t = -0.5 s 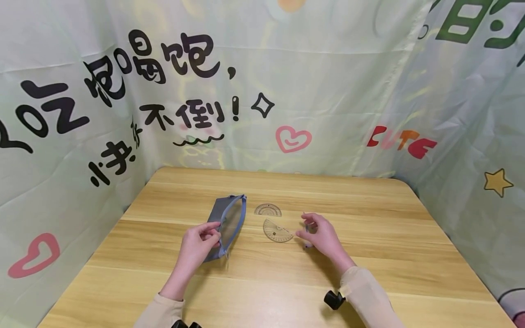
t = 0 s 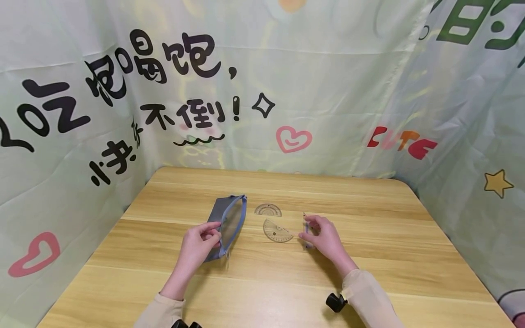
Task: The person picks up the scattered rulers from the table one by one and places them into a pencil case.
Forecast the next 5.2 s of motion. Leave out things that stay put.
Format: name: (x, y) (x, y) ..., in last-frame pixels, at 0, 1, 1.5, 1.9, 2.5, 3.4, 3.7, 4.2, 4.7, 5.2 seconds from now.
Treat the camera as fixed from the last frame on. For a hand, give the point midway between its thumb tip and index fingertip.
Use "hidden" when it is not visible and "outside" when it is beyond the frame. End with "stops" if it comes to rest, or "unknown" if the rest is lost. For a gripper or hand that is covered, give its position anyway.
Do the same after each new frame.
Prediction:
right hand: (307, 227) (312, 233) (312, 234) (313, 233) (313, 234) (314, 235) (317, 234) (319, 232) (320, 230) (321, 228)

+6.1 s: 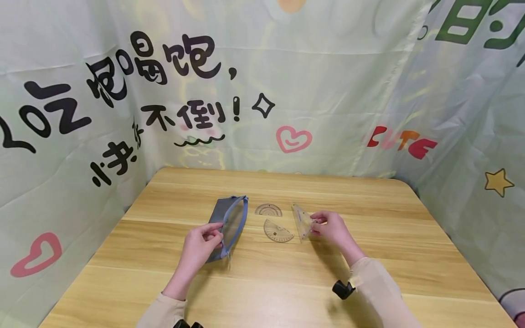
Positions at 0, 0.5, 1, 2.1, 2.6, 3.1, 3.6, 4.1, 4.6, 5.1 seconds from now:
clear triangular ruler: (303, 222) (301, 221) (299, 221) (293, 216) (288, 216) (282, 216) (275, 217) (270, 216) (267, 216) (263, 216)
right hand: (316, 224) (314, 222) (313, 223) (305, 218) (301, 218) (295, 217) (289, 218) (283, 216) (280, 216) (275, 216)

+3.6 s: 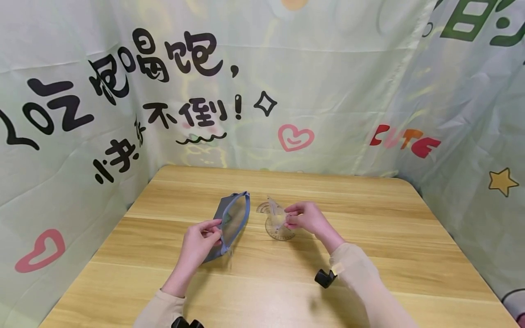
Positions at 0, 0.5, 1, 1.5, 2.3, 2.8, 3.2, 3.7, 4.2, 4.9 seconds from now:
clear triangular ruler: (276, 215) (272, 215) (269, 215) (264, 214) (256, 216) (247, 215) (243, 215) (238, 218) (236, 223) hidden
right hand: (290, 216) (284, 215) (281, 215) (277, 215) (266, 216) (259, 215) (256, 214) (249, 216) stops

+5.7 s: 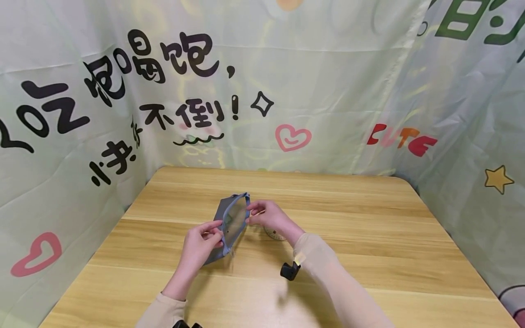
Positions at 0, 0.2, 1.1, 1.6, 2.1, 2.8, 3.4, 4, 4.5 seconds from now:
right hand: (250, 217) (252, 216) (261, 213) (265, 212) (266, 209) (267, 207) stops

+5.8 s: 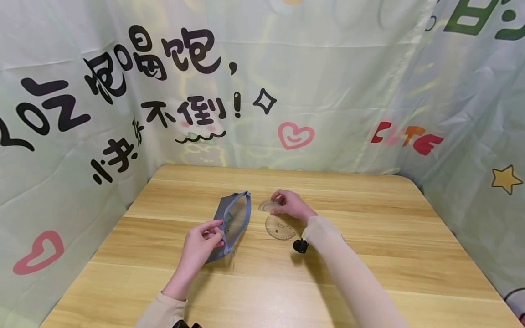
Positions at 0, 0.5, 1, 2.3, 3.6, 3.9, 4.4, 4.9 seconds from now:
small clear protractor: (271, 206) (272, 205) (272, 205) (274, 211) (269, 209) (265, 208) (260, 209) (255, 211)

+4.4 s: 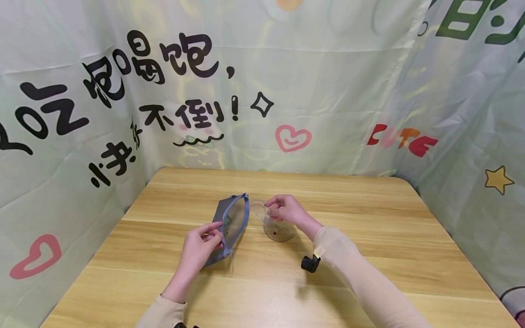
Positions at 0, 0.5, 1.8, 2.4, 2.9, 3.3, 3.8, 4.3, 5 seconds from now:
small clear protractor: (258, 210) (253, 212) (242, 215) (237, 214) (234, 215) (233, 216) (232, 216) hidden hidden
right hand: (271, 210) (266, 212) (256, 212) (249, 212) (246, 213) (245, 213) (244, 213) (245, 213) (249, 212)

